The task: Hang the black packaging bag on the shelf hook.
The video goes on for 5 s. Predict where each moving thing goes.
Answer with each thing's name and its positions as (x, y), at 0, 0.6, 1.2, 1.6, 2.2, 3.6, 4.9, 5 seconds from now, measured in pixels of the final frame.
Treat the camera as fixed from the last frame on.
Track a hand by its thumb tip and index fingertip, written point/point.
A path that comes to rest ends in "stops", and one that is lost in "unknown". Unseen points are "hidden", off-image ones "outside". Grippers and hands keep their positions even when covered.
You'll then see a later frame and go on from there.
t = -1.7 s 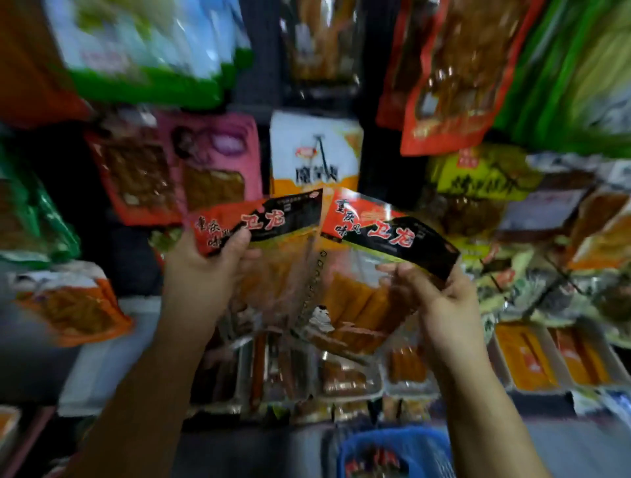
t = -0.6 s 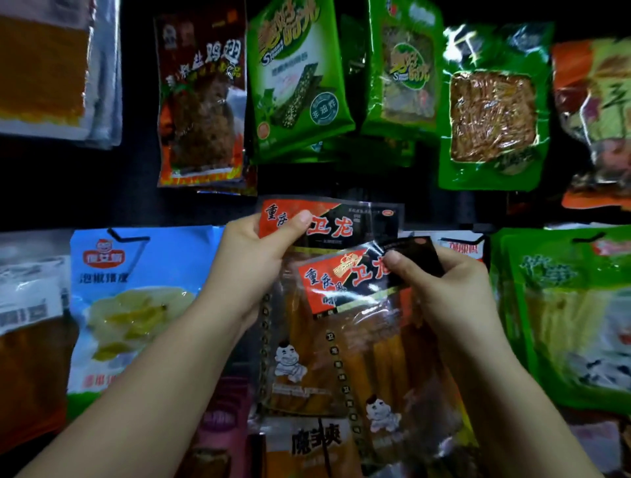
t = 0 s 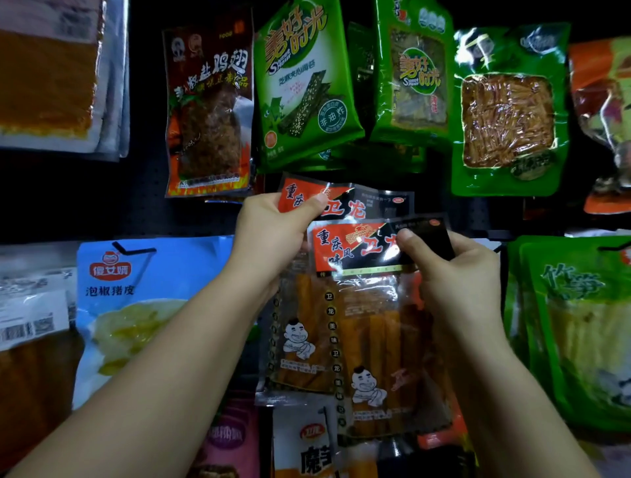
black-and-red topped spicy strip bag: (308, 286) (308, 297) (318, 266) (320, 261) hidden hidden hidden hidden
black-and-red topped spicy strip bag: (383, 330) (372, 342) (351, 353) (348, 348) (332, 327) (324, 294) (300, 332) (300, 332)
left hand: (323, 191)/(320, 205) (313, 223)/(311, 223) (305, 246)/(298, 240) (300, 248)/(284, 238) (320, 247)/(306, 243) (304, 269)/(292, 260) outside outside
right hand: (403, 229)/(401, 239) (381, 260)/(387, 241) (365, 278)/(370, 279) (367, 279)/(368, 281) (367, 248)/(360, 248) (342, 281)/(369, 240) outside outside

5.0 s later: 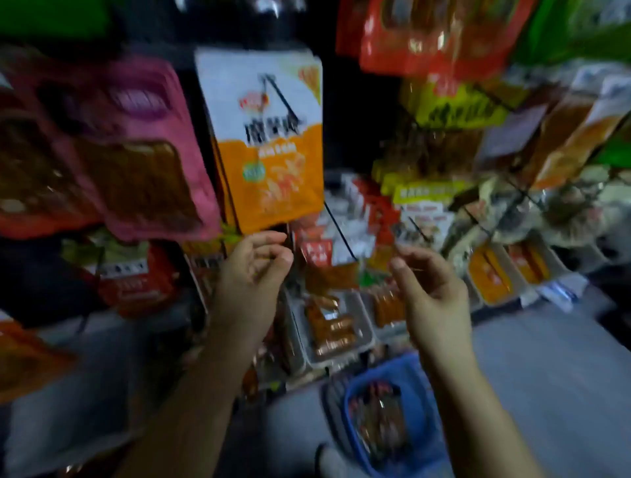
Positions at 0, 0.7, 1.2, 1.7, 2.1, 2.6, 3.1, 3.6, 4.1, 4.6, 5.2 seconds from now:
black-and-red topped spicy strip bag: hidden (385, 423) (375, 432) (385, 428) (371, 428) (374, 428) (383, 415) (271, 301) outside outside outside
black-and-red topped spicy strip bag: hidden (407, 426) (397, 436) (400, 433) (390, 442) (397, 432) (417, 426) (370, 310) (358, 93) outside outside
left hand: (288, 250)/(289, 240) (393, 438)/(394, 433) (382, 412)/(383, 415) (383, 406)/(388, 412) (366, 413)/(372, 415) (368, 409)/(367, 413) (379, 401)/(382, 398) (259, 246)/(272, 254) unknown
right hand: (393, 260)/(390, 251) (431, 451)/(431, 453) (399, 415)/(406, 415) (388, 405)/(398, 404) (378, 420)/(393, 407) (393, 407)/(396, 414) (428, 403)/(426, 409) (401, 268)/(404, 272) outside outside outside

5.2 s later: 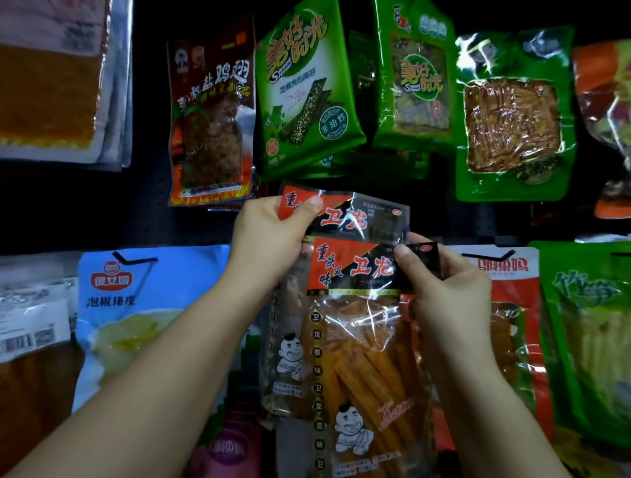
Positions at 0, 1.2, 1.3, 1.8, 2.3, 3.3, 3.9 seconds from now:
black-and-red topped spicy strip bag: (301, 301) (311, 271) (314, 270) (323, 274) (324, 245) hidden hidden
black-and-red topped spicy strip bag: (373, 360) (343, 359) (344, 355) (349, 353) (338, 348) (332, 324) (323, 306)
left hand: (317, 195)/(304, 223) (306, 243)/(302, 247) (306, 244)/(300, 247) (302, 249)/(291, 243) (322, 259)/(320, 256) (316, 211)/(312, 224) (297, 265)/(292, 263)
right hand: (400, 246)/(402, 235) (359, 273)/(360, 265) (357, 274)/(358, 266) (367, 279)/(372, 270) (368, 258)/(376, 246) (361, 219)/(383, 181) (345, 292)/(364, 258)

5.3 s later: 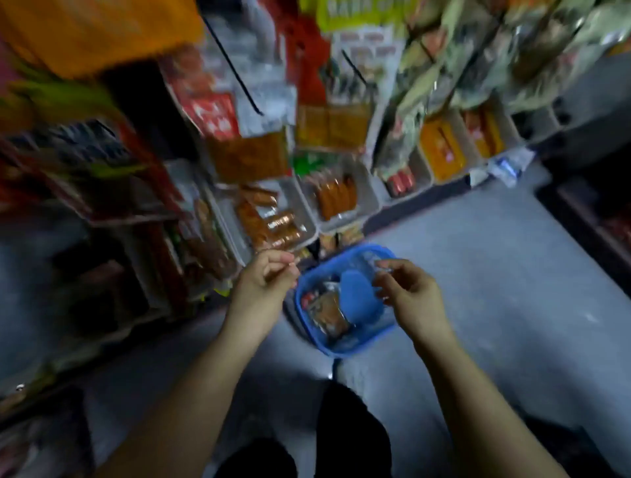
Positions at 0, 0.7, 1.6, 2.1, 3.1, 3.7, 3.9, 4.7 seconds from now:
black-and-red topped spicy strip bag: (325, 313) (325, 313) (343, 303) (347, 291) hidden hidden hidden hidden
black-and-red topped spicy strip bag: hidden (336, 290) (342, 283) (367, 300) hidden hidden hidden hidden
left hand: (294, 273)/(297, 266) (329, 310)/(328, 312) (331, 296)/(335, 298) (319, 279)/(326, 284) unknown
right hand: (379, 277)/(375, 275) (354, 313)/(355, 310) (353, 284)/(349, 283) (375, 262)/(373, 268) unknown

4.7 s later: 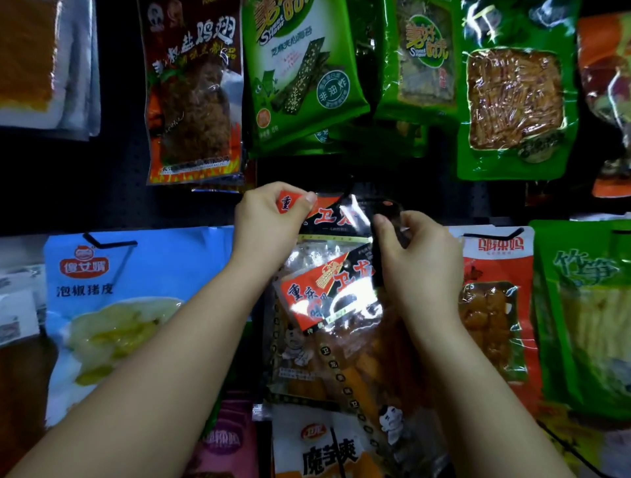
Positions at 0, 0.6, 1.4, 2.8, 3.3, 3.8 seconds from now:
black-and-red topped spicy strip bag: (315, 261) (320, 275) (318, 233) hidden hidden hidden
black-and-red topped spicy strip bag: (363, 355) (349, 370) (340, 351) (327, 289) (322, 288) (319, 287)
left hand: (312, 188)/(314, 198) (295, 221)/(290, 213) (325, 267)/(310, 266) (302, 257)/(280, 223) (308, 288)/(267, 255) (307, 325)/(280, 296)
right hand: (379, 211)/(386, 245) (354, 262)/(361, 260) (386, 226)/(397, 222) (336, 289)/(372, 236) (339, 301)/(377, 265) (334, 338)/(354, 303)

